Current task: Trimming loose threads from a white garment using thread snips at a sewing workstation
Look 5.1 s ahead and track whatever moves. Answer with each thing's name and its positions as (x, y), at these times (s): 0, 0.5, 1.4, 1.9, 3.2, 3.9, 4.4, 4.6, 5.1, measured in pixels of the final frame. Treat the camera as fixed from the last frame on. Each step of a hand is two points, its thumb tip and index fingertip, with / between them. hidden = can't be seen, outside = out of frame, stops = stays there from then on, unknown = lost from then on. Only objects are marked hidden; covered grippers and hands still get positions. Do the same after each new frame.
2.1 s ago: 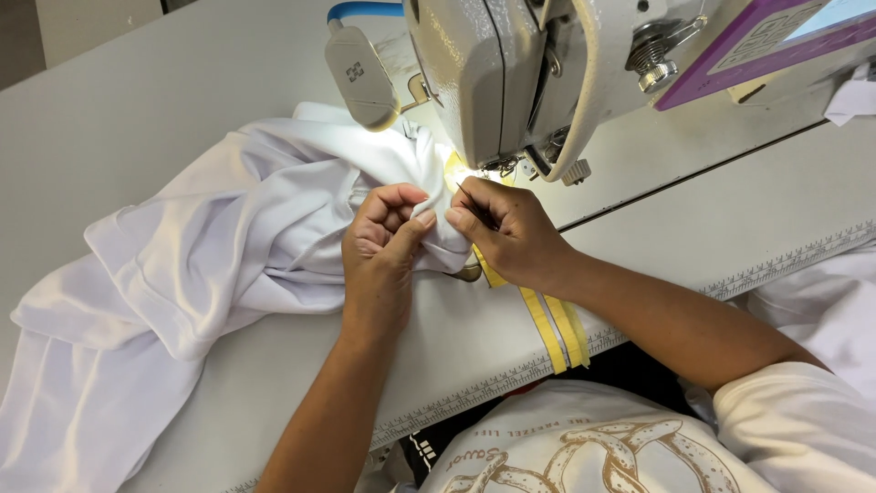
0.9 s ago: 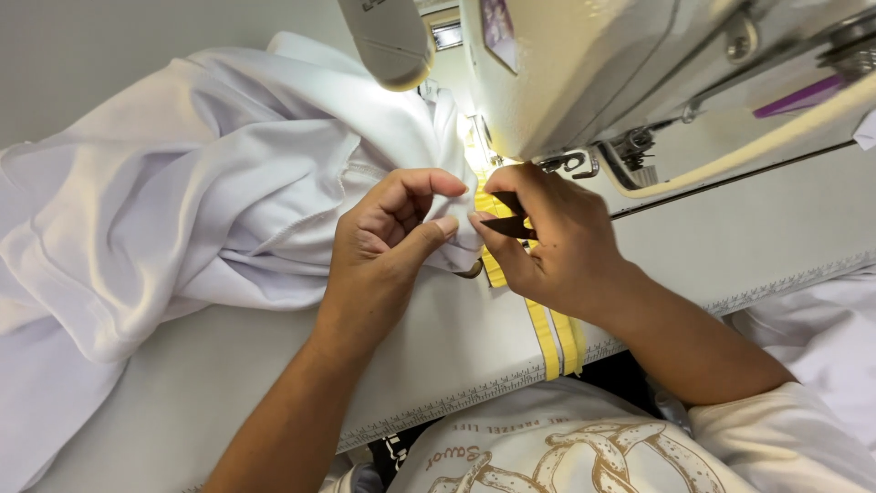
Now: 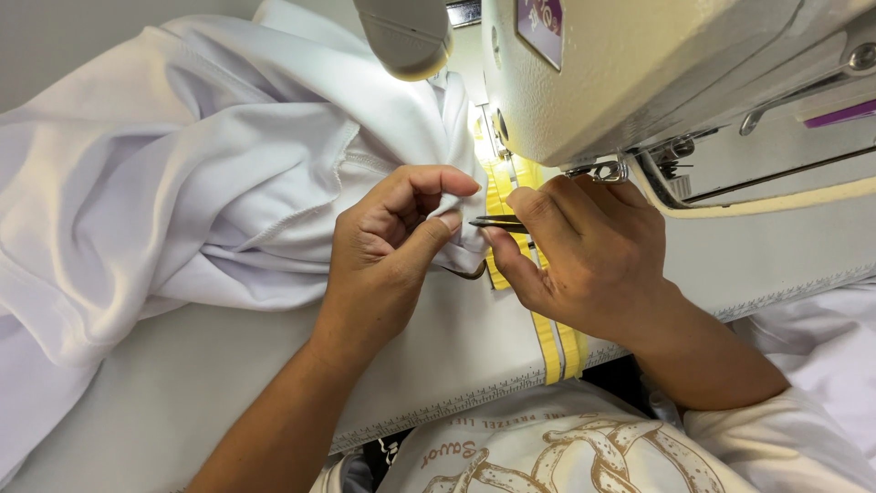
white garment: (205, 192) (214, 189) (217, 190) (154, 222) (110, 461) (85, 376) (138, 329) (125, 338) (120, 336)
red-handled thread snips: (517, 225) (526, 210) (520, 225) (539, 255) (525, 283) (498, 253) (502, 243) (520, 258) (507, 240)
left hand: (451, 217)/(469, 190) (460, 213)/(470, 189) (468, 215)/(475, 192) (420, 202)/(433, 169) (375, 283)/(386, 205) (413, 236)/(422, 240) (453, 247)/(434, 252) (442, 242)/(436, 251) (413, 241)/(427, 246)
right hand: (491, 224)/(516, 209) (501, 206)/(529, 199) (492, 221)/(521, 211) (474, 284)/(500, 226) (459, 305)/(458, 298) (446, 237)/(439, 250) (454, 213)/(451, 234) (458, 230)/(454, 249) (460, 219)/(457, 240)

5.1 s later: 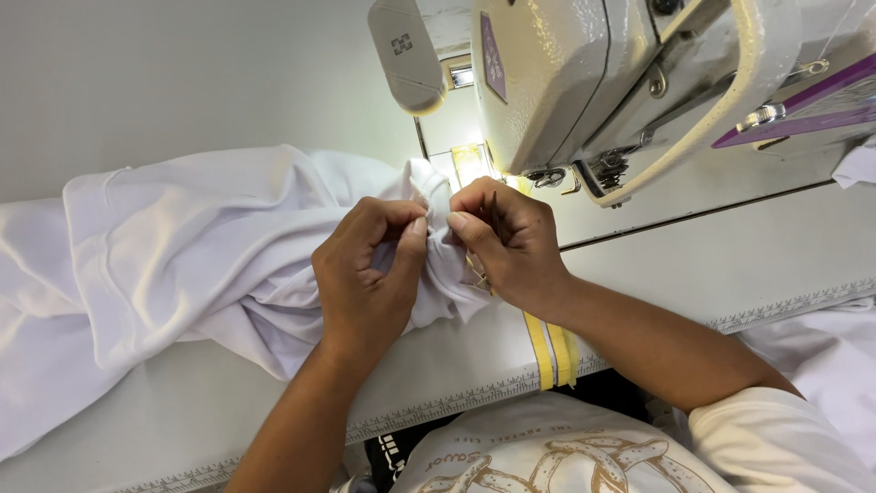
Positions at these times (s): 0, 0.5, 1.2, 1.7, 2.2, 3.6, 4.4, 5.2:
red-handled thread snips: (490, 226) (493, 245) (491, 229) (488, 277) (490, 268) (484, 278) stops
right hand: (453, 208)/(451, 226) (450, 223)/(450, 236) (467, 249)/(465, 230) (465, 247)/(442, 265) (461, 229)/(439, 258) (456, 230)/(440, 264) stops

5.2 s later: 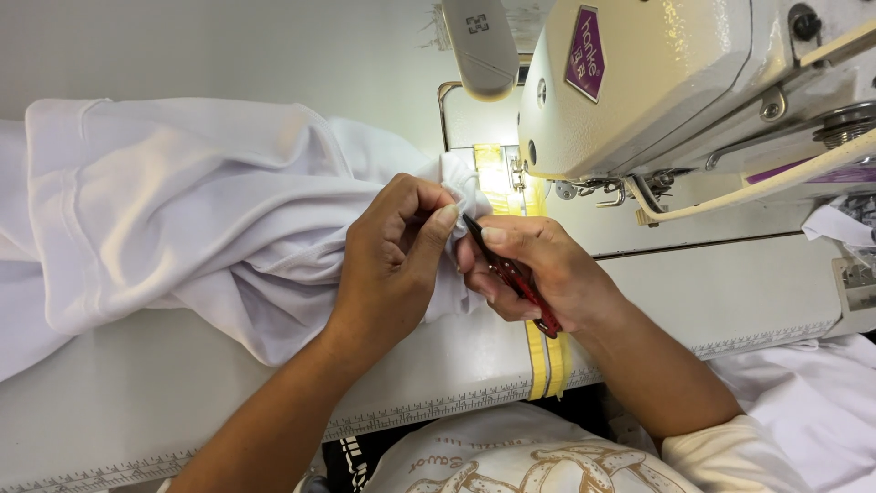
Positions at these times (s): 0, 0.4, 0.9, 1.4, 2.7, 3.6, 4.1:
white garment: (212, 219) (216, 221) (221, 221) (221, 220) (230, 220) stops
red-handled thread snips: (512, 275) (484, 247) (482, 245) (481, 243) (500, 272) (510, 284) (489, 268)
right hand: (489, 230)/(465, 263) (486, 248)/(463, 261) (486, 247)/(464, 263) (486, 248)/(465, 265) (486, 241)/(466, 268) (486, 239)/(468, 266) (480, 244)/(462, 270)

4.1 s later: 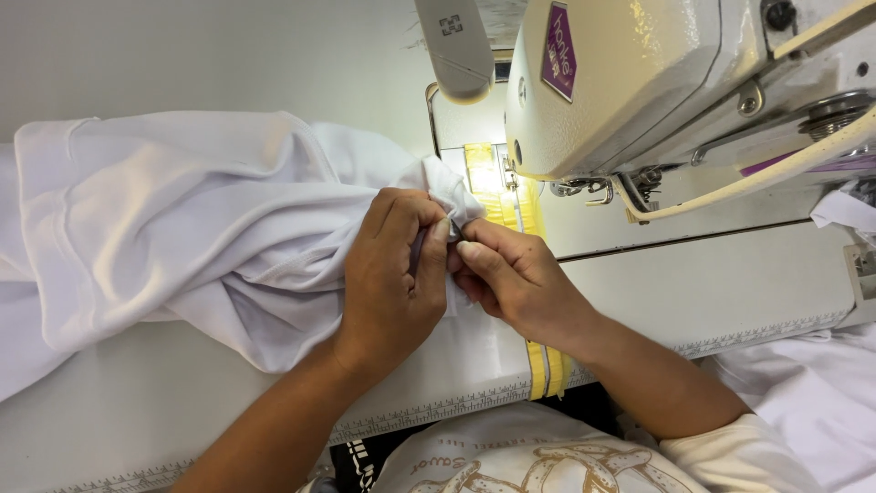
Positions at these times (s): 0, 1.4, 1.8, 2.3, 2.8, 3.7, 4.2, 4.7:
white garment: (209, 233) (204, 233) (205, 235) (205, 232) (203, 233) (209, 232) (208, 237) (172, 300)
red-handled thread snips: (479, 268) (502, 286) (501, 290) (503, 291) (498, 295) (521, 245) (525, 253) (661, 283)
left hand: (436, 216)/(446, 232) (437, 217)/(449, 236) (435, 220)/(444, 233) (437, 222)/(446, 235) (430, 221)/(442, 240) (442, 229)/(454, 239) (452, 230)/(454, 243) (423, 222)/(435, 213)
right hand: (469, 245)/(452, 272) (478, 246)/(458, 275) (477, 251)/(457, 278) (477, 249)/(458, 277) (479, 246)/(465, 281) (476, 226)/(470, 215) (478, 236)/(473, 242) (603, 279)/(604, 248)

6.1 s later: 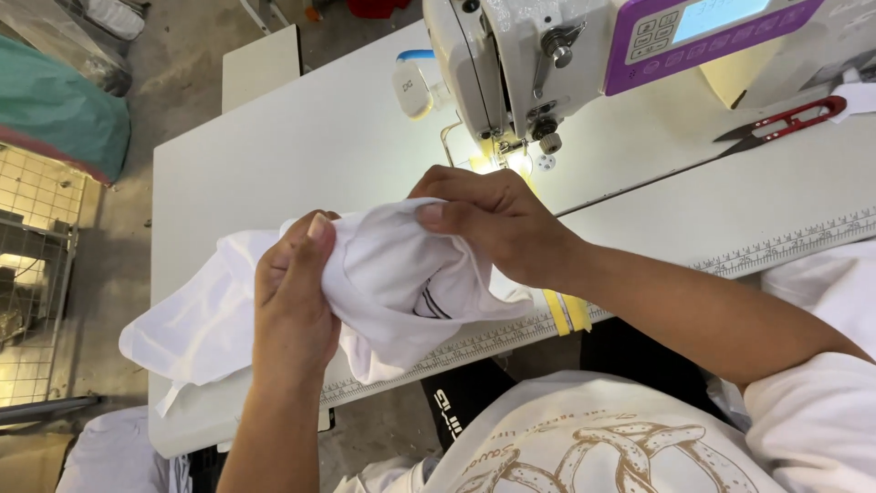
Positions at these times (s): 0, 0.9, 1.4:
white garment: (328, 294) (352, 282) (272, 286)
left hand: (321, 223)/(342, 252) (350, 228)/(371, 217) (60, 109)/(108, 106)
right hand: (424, 209)/(409, 232) (445, 201)/(435, 214) (325, 229)/(320, 231)

